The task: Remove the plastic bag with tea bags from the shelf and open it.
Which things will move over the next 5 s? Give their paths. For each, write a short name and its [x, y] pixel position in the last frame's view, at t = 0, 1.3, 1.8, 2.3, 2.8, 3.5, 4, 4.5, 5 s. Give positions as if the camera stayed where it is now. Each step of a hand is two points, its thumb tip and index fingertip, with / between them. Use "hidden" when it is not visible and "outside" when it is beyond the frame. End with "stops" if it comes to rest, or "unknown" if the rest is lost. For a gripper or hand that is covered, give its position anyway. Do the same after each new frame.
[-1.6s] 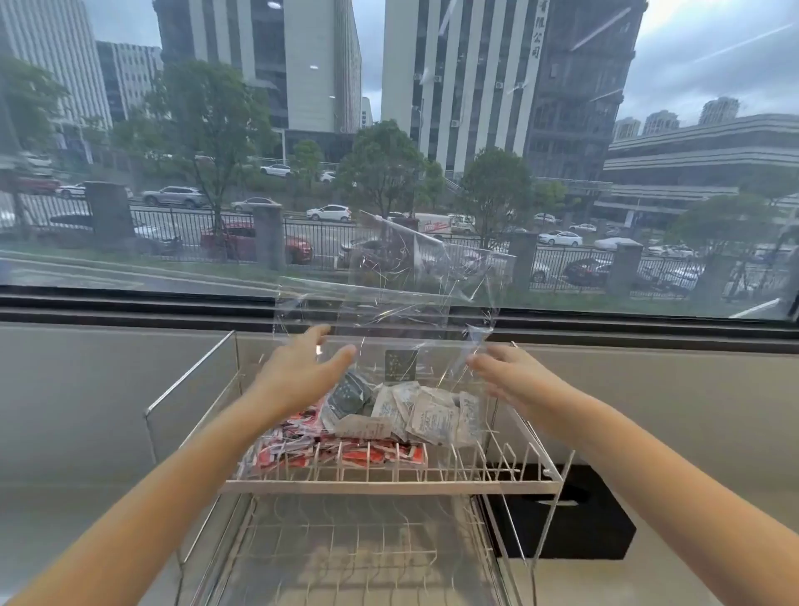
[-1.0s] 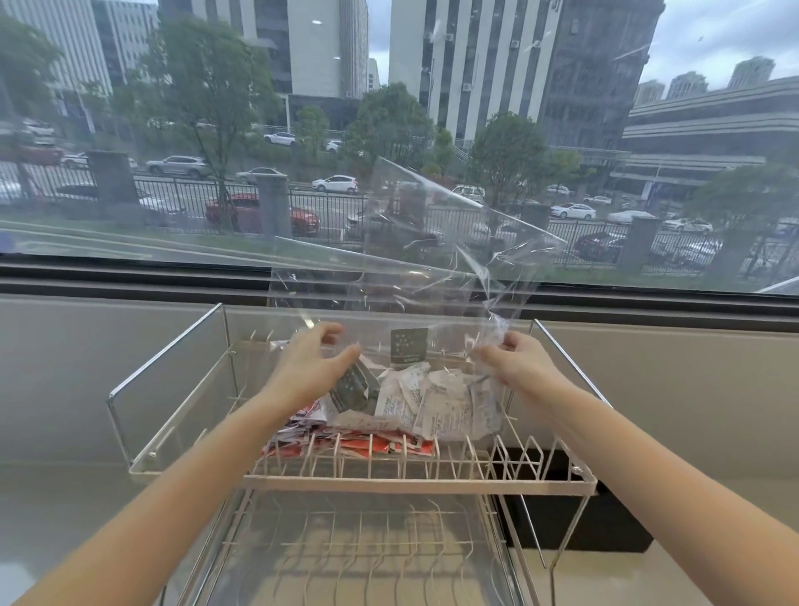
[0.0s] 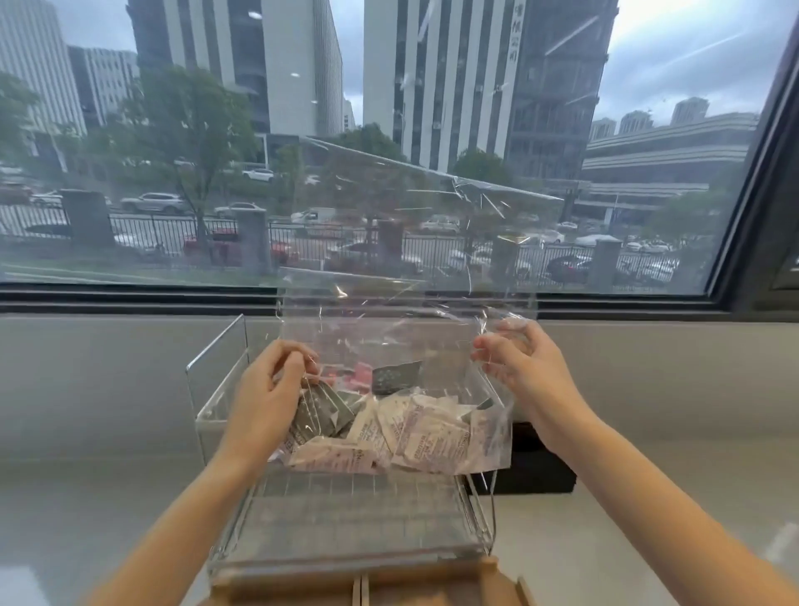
clear plastic bag for white and green tea bags: [402, 344] outside outside outside outside outside outside outside outside
bunch of white and green tea bags: [393, 431] outside outside outside outside outside outside outside outside
left hand: [299, 344]/[319, 353] outside/[314, 602] outside outside outside outside outside outside outside
right hand: [480, 331]/[487, 321] [494, 413]/[471, 402] outside outside outside outside outside outside outside

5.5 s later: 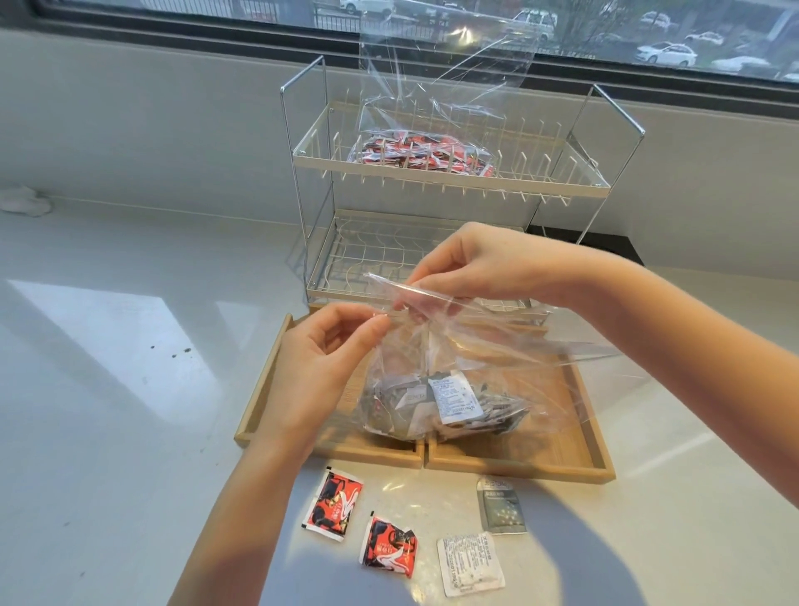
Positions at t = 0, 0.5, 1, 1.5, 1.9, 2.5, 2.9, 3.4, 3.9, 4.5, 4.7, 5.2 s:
clear plastic bag for white and green tea bags: [456, 372] [461, 363] [460, 370] [456, 374] [456, 351] [482, 346] [483, 353] [498, 350] [497, 356] [506, 355] [506, 347] [501, 348]
bunch of white and green tea bags: [443, 406] [443, 406] [445, 405] [441, 406] [442, 408] [458, 405] [468, 409] [483, 408] stops
left hand: [388, 319]/[389, 316] [384, 305]/[382, 294] [390, 308]/[390, 303] [386, 320]/[392, 296] [373, 323]/[376, 296] [406, 291]/[407, 293] [407, 255]/[406, 285] [389, 250]/[424, 285] [399, 249]/[429, 289] [398, 245]/[424, 286] [391, 243]/[422, 285] [376, 234]/[411, 274]
right hand: [396, 286]/[390, 308] [417, 268]/[410, 295] [391, 306]/[402, 343] [391, 322]/[401, 342] [429, 220]/[434, 231] [477, 239]/[481, 252] [493, 269]/[473, 297] [519, 219]/[519, 260] [512, 258]/[544, 302] [567, 249]/[555, 306] [610, 234]/[621, 274] [612, 279]/[609, 303]

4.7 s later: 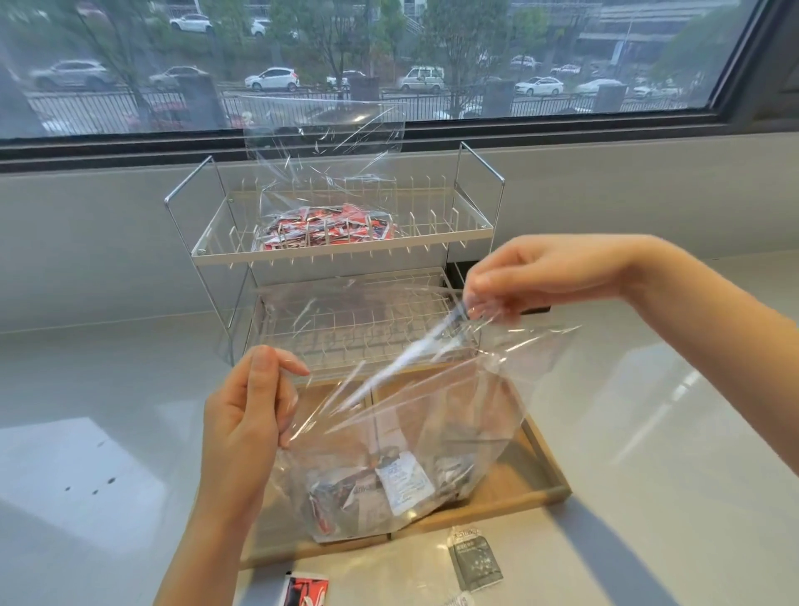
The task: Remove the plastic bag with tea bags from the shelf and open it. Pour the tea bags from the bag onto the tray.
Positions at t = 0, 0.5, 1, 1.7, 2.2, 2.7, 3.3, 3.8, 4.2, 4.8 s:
clear plastic bag for white and green tea bags: [402, 422] [402, 422] [389, 406] [364, 401] [356, 389] [364, 382] [359, 402] [365, 404] [434, 399] [465, 434]
bunch of white and green tea bags: [392, 494] [394, 493] [389, 487] [364, 491] [364, 479] [362, 479] [375, 478] [377, 474] [445, 457] [471, 476]
left hand: [270, 350]/[315, 378] [259, 340]/[305, 368] [255, 336]/[302, 363] [248, 325]/[295, 354] [230, 324]/[281, 352] [213, 308]/[269, 326] [317, 506]/[272, 421] [333, 500]/[284, 444] [385, 476]/[371, 436] [409, 512]/[413, 481]
right hand: [466, 298]/[489, 326] [481, 334]/[491, 351] [493, 275]/[487, 281] [499, 231]/[480, 219] [479, 239]/[465, 245] [490, 214]/[479, 217] [448, 447]/[439, 405] [434, 448]/[439, 428] [516, 433]/[518, 427] [568, 465]/[553, 450]

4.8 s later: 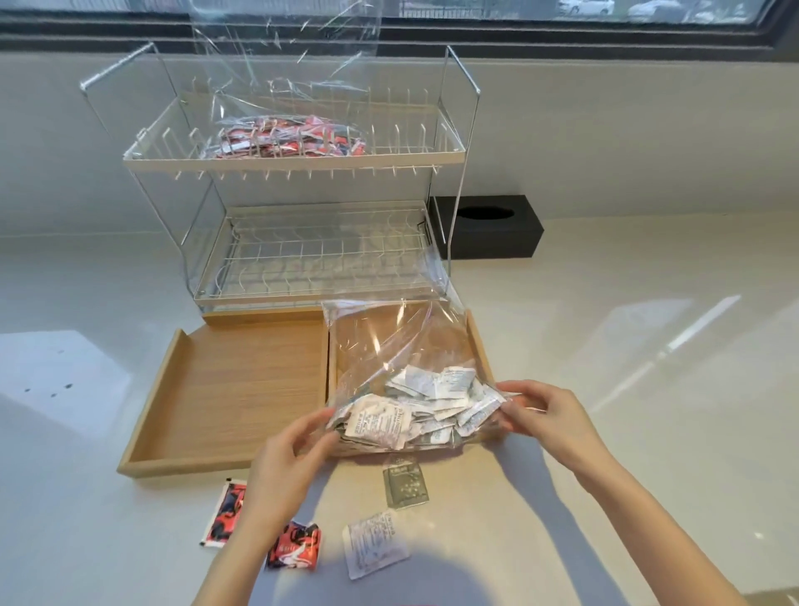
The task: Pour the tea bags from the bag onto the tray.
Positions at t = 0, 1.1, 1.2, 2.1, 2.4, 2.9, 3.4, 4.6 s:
clear plastic bag for white and green tea bags: [406, 369] [424, 253] [426, 242] [408, 134] [406, 187] [408, 366] [410, 379] [411, 373]
bunch of white and green tea bags: [418, 410] [406, 329] [410, 331] [400, 375] stops
left hand: [338, 436]/[344, 408] [293, 196]/[312, 212] [290, 169]/[311, 186] outside [241, 165]/[244, 141] [332, 459]/[348, 453] [320, 431]/[326, 435] [303, 367]/[323, 368]
right hand: [506, 407]/[495, 391] [555, 157]/[544, 170] [562, 136]/[551, 149] outside [567, 134]/[568, 116] [519, 410]/[513, 402] [508, 381]/[504, 381] [495, 325]/[483, 338]

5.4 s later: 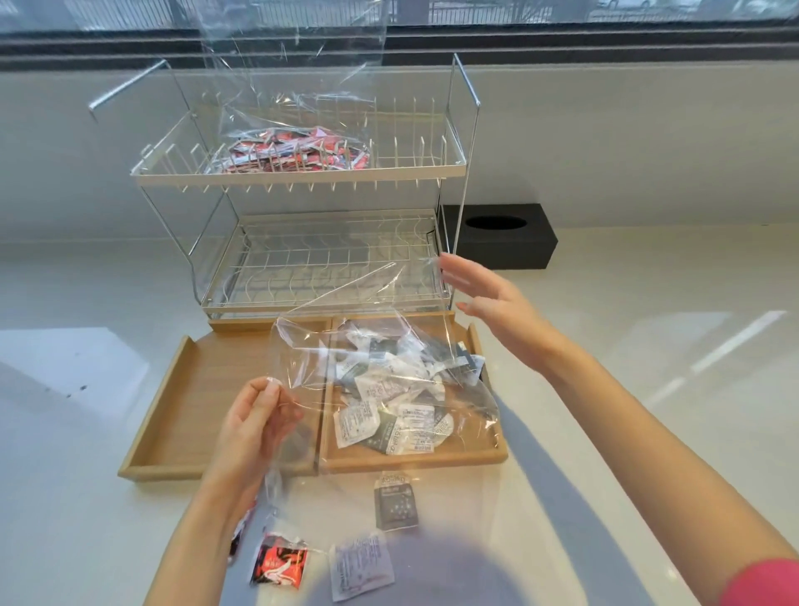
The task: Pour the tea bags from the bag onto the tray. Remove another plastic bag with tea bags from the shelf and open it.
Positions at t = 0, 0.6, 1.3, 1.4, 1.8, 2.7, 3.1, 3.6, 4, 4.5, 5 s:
clear plastic bag for white and green tea bags: [381, 381] [374, 402] [399, 355] [410, 356] [563, 375] [542, 296] [549, 287] [516, 275] stops
left hand: [278, 383]/[282, 392] [289, 400]/[293, 388] [287, 338]/[296, 342] [304, 334]/[316, 336] [495, 377]/[453, 303] [530, 300]/[510, 267] [529, 291]/[510, 263] [492, 243]/[473, 206] [391, 166]/[371, 112] [275, 95]/[246, 42] [232, 100]/[196, 91]
right hand: [461, 310]/[434, 257] [431, 307]/[416, 297] [542, 350]/[479, 363] [556, 362]/[514, 342] [653, 319]/[652, 301] [536, 307]/[546, 280] [537, 292]/[547, 261] [515, 243]/[520, 193] [433, 173]/[440, 104] [358, 117]/[368, 60] [352, 104]/[379, 92]

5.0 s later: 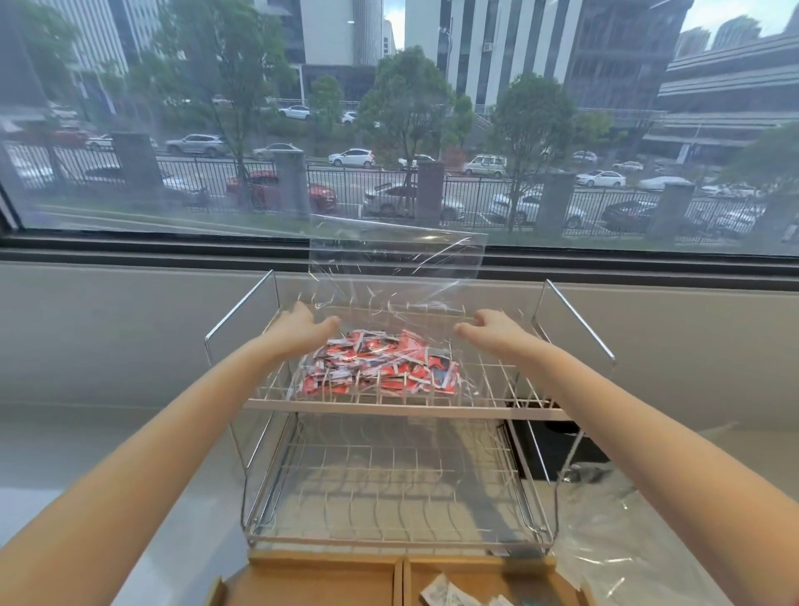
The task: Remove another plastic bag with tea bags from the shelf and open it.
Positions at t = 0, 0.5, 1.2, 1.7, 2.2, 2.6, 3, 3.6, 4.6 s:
clear plastic bag of red tea bags: [387, 322] [389, 322] [376, 207] outside outside outside outside outside outside
left hand: [338, 318]/[299, 301] [336, 318]/[314, 314] [289, 224]/[287, 217] outside outside outside outside outside outside
right hand: [455, 325]/[474, 307] [446, 331]/[465, 316] [476, 212]/[474, 215] [484, 605]/outside outside [403, 576]/outside outside outside outside

